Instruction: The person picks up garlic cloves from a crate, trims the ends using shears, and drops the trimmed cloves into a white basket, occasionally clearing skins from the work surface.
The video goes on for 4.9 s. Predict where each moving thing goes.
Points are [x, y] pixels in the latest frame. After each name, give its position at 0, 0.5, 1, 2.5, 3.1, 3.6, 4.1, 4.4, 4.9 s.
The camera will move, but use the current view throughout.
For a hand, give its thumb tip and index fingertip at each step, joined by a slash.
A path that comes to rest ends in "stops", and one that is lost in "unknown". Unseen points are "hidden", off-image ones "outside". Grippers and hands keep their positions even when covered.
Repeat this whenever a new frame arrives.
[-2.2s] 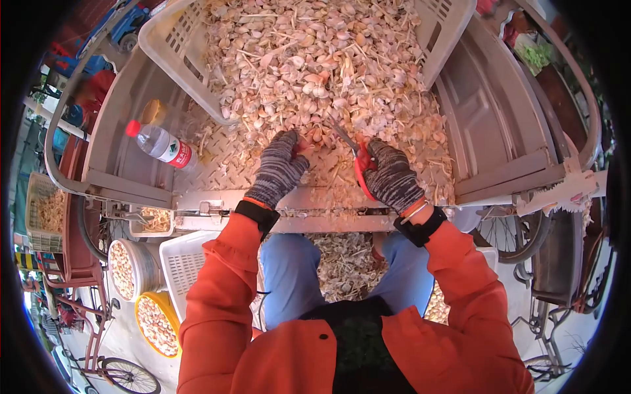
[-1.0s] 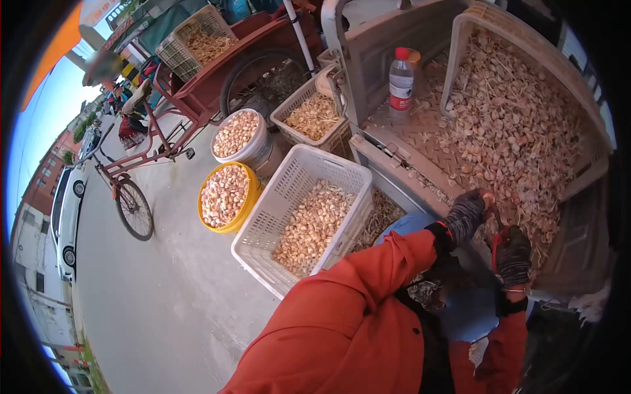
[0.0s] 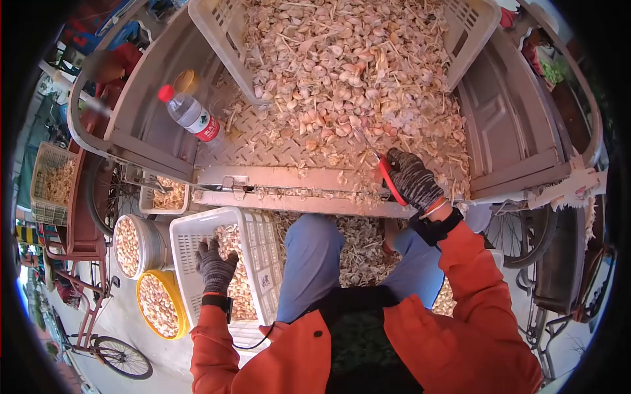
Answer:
red-handled shears: [383, 163] [391, 174] [404, 185] [413, 194] [395, 187] [413, 200] [400, 213] [406, 196] [393, 194]
garlic clove: hidden hidden hidden [326, 124] [349, 157] [354, 203] hidden hidden hidden
garlic clove: hidden hidden hidden hidden hidden hidden hidden [333, 134] [355, 176]
left hand: [233, 256]/[215, 240] [310, 151]/[312, 138] [325, 133]/[320, 124] [327, 133]/[325, 125] [347, 158]/[344, 152] [345, 209]/[346, 199] [331, 142]/[337, 131] [332, 134]/[333, 130] [354, 182]/[355, 170]
right hand: [383, 168]/[387, 155] [393, 177]/[399, 170] [404, 191]/[408, 185] [408, 201]/[410, 192] [394, 201]/[402, 184] [390, 229]/[391, 212] [405, 230]/[404, 209] [400, 211]/[404, 196] [394, 206]/[402, 191]

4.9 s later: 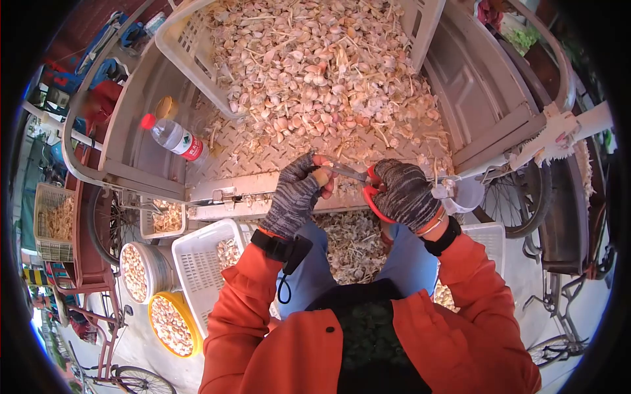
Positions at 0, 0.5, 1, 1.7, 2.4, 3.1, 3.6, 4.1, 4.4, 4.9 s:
red-handled shears: [367, 179] [380, 202] [390, 187] [390, 184] [371, 223] [393, 185] [391, 181] [382, 214] [401, 188] [391, 185]
garlic clove: hidden hidden hidden [311, 128] [334, 195] hidden hidden hidden hidden hidden
garlic clove: hidden hidden hidden hidden hidden hidden [341, 159] [341, 189] [310, 158] hidden
left hand: [323, 173]/[325, 161] [221, 265]/[220, 260] [302, 136]/[300, 122] [315, 137]/[312, 129] [330, 198]/[326, 191] [329, 131]/[321, 126] [345, 172]/[346, 162] [342, 199]/[341, 190] [312, 159]/[313, 158] [341, 162]/[340, 156]
right hand: [369, 190]/[375, 174] [369, 220]/[381, 200] [383, 201]/[392, 191] [388, 194]/[393, 184] [368, 233]/[376, 224] [386, 196]/[395, 183] [397, 191]/[404, 175] [378, 224]/[382, 216] [394, 195]/[394, 201] [389, 193]/[395, 182]

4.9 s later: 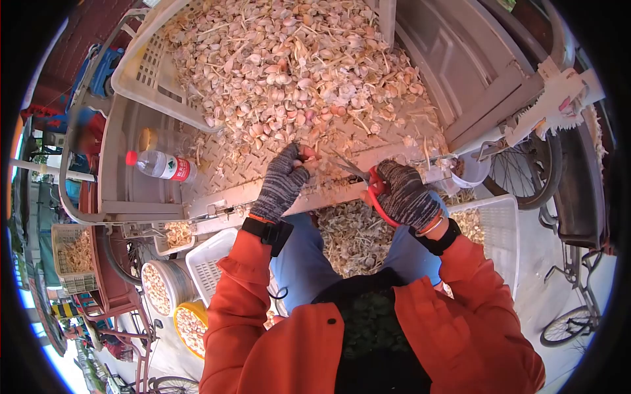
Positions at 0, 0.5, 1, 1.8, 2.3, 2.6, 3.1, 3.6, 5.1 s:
red-handled shears: [370, 180] [390, 178] [396, 178] [386, 190] [387, 204] [374, 212] [373, 196] [394, 168] [421, 206]
garlic clove: hidden hidden hidden [349, 194] [340, 194] [334, 189] [336, 182] hidden hidden
left hand: [313, 163]/[312, 157] [311, 132]/[305, 120] [329, 122]/[317, 111] [339, 191]/[346, 181] [340, 198]/[345, 192] [337, 195]/[340, 190] [335, 188]/[340, 184] [315, 124]/[309, 118] [354, 236]/[352, 234]
right hand: [368, 189]/[375, 176] [383, 189]/[394, 176] [397, 183]/[400, 174] [378, 201]/[390, 180] [389, 212]/[394, 198] [369, 225]/[374, 212] [374, 204]/[377, 190] [384, 181]/[388, 175] [412, 212]/[415, 198]

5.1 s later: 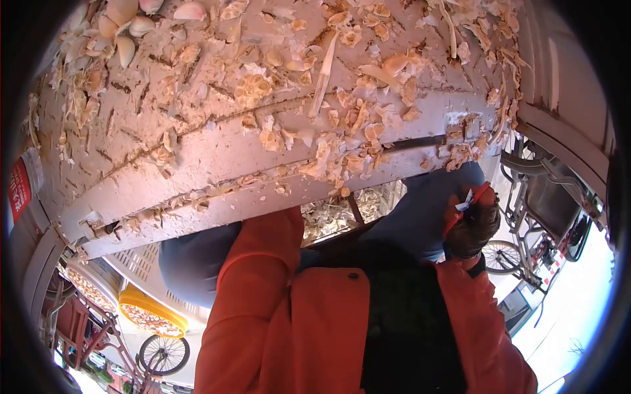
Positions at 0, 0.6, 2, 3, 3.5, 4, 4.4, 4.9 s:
red-handled shears: [475, 203] [430, 228] [452, 220] [452, 222] [441, 276] [450, 246] [463, 256] [479, 266]
left hand: [309, 162]/[303, 158] [280, 324]/[278, 316] [297, 183]/[287, 179] [310, 183]/[289, 178] [352, 286]/[338, 248] unknown
right hand: [454, 199]/[470, 188] [427, 231]/[444, 223] [440, 221]/[455, 211] [437, 217]/[453, 210] [439, 274]/[462, 270] [443, 253]/[464, 238] [458, 258]/[478, 247] [471, 267]/[492, 260]

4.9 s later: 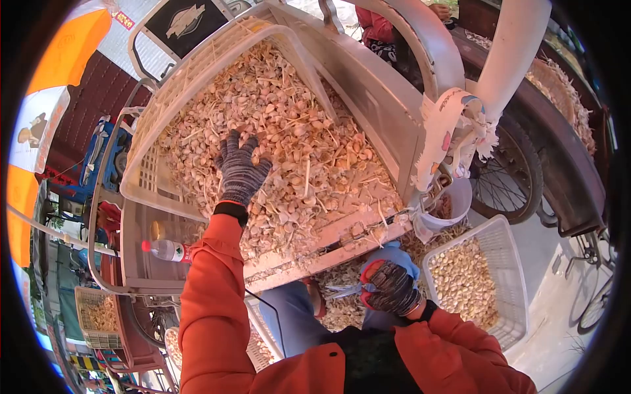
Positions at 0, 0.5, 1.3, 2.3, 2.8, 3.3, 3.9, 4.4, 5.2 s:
red-handled shears: [362, 288] [370, 284] [377, 292] [376, 287] [393, 289] [401, 291] [377, 282] [376, 286] [372, 284]
reddish garlic scraps: hidden hidden [283, 157] [320, 162] hidden hidden hidden hidden hidden
left hand: [266, 160]/[255, 136] [311, 141]/[311, 127] [277, 153]/[281, 151] [310, 159]/[317, 154] [325, 224]/[327, 218] [470, 204]/[468, 190] [355, 148]/[351, 125] [348, 165]/[352, 142] [285, 152]/[281, 128]
right hand: [366, 294]/[366, 280] [371, 286]/[375, 273] [382, 296]/[384, 285] [382, 291]/[386, 277] [395, 291]/[399, 280] [393, 289]/[393, 273] [380, 289]/[381, 272] [379, 294]/[380, 273] [376, 288]/[377, 275]

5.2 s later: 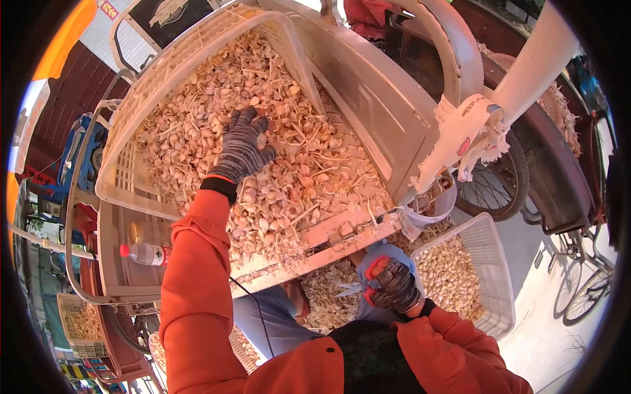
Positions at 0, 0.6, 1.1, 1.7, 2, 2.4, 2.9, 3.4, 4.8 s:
red-handled shears: [365, 286] [367, 286] [362, 285] [362, 280] [352, 284] [349, 284] [312, 237] [288, 236] [338, 286]
garlic clove: hidden hidden hidden hidden hidden hidden [256, 276] [269, 246] [323, 297]
left hand: [271, 149]/[268, 123] [310, 171]/[319, 157] [348, 198]/[356, 174] [261, 259]/[252, 240] [299, 262]/[287, 241] [285, 275]/[282, 263] [262, 289]/[262, 277] [274, 258]/[266, 244] [323, 309]/[316, 299]
right hand: [369, 289]/[370, 276] [370, 291]/[371, 274] [368, 291]/[368, 275] [365, 286]/[368, 271] [359, 290]/[360, 279] [353, 289]/[354, 280] [312, 245]/[312, 233] [290, 241]/[287, 228] [323, 302]/[330, 292]

